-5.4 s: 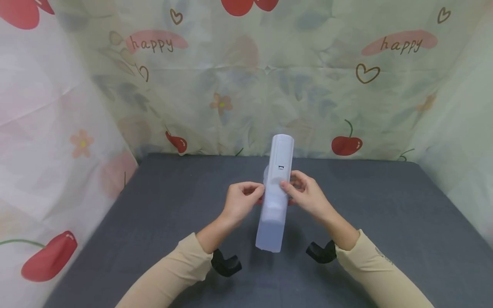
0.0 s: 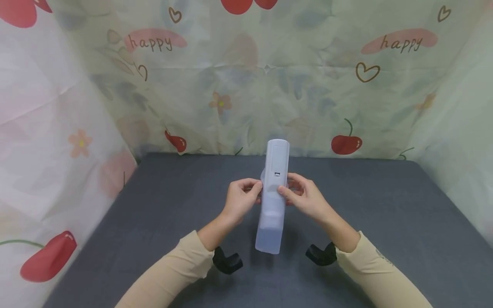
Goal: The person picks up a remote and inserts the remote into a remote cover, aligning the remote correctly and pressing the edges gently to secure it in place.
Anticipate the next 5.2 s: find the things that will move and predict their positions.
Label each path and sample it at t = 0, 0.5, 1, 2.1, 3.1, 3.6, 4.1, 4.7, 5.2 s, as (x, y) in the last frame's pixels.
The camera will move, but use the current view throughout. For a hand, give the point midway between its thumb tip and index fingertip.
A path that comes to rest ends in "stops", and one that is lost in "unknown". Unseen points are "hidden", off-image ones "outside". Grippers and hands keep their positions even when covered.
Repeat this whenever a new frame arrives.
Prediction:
left hand: (263, 183) (269, 182) (264, 181) (269, 184) (269, 185) (273, 189) (267, 188) (265, 184) (266, 183)

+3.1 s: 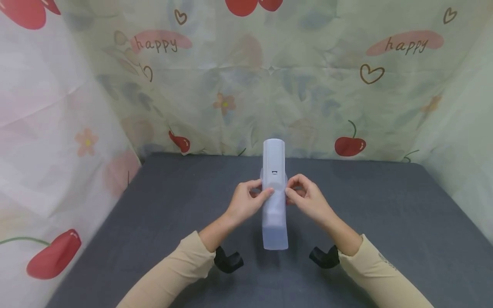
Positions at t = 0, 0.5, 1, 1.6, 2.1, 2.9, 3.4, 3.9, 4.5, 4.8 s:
white remote control: (274, 183) (280, 187) (284, 184) (282, 186) (282, 187) (280, 189) (274, 182) (274, 185) stops

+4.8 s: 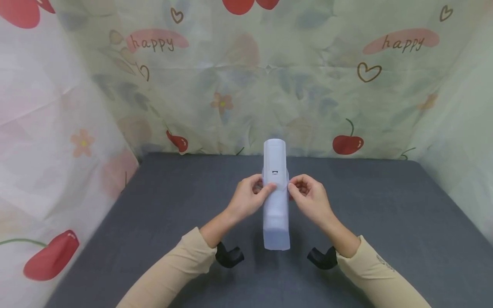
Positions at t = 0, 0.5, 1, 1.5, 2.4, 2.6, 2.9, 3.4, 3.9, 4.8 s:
right hand: (287, 185) (286, 184) (285, 179) (281, 178) (285, 173) (285, 174) (284, 175) (283, 176) (286, 173) (285, 188)

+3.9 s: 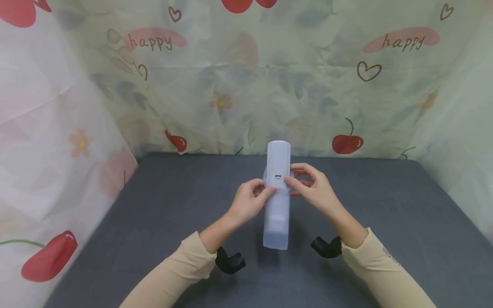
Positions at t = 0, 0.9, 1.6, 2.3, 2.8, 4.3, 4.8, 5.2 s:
white remote control: (277, 187) (272, 183) (274, 183) (274, 183) (277, 187) (282, 186) (289, 175) (275, 200)
translucent silicone remote cover: (277, 209) (275, 203) (276, 206) (274, 205) (275, 208) (276, 204) (282, 188) (274, 186)
right hand: (285, 173) (285, 188) (286, 183) (286, 172) (282, 176) (285, 175) (293, 176) (282, 200)

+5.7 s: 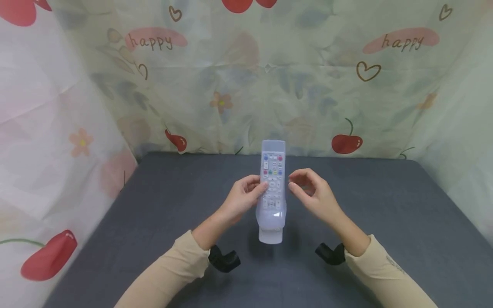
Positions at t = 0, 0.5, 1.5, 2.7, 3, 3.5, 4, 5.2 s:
right hand: (288, 182) (281, 184) (284, 178) (278, 182) (282, 180) (281, 181) (277, 183) (276, 184)

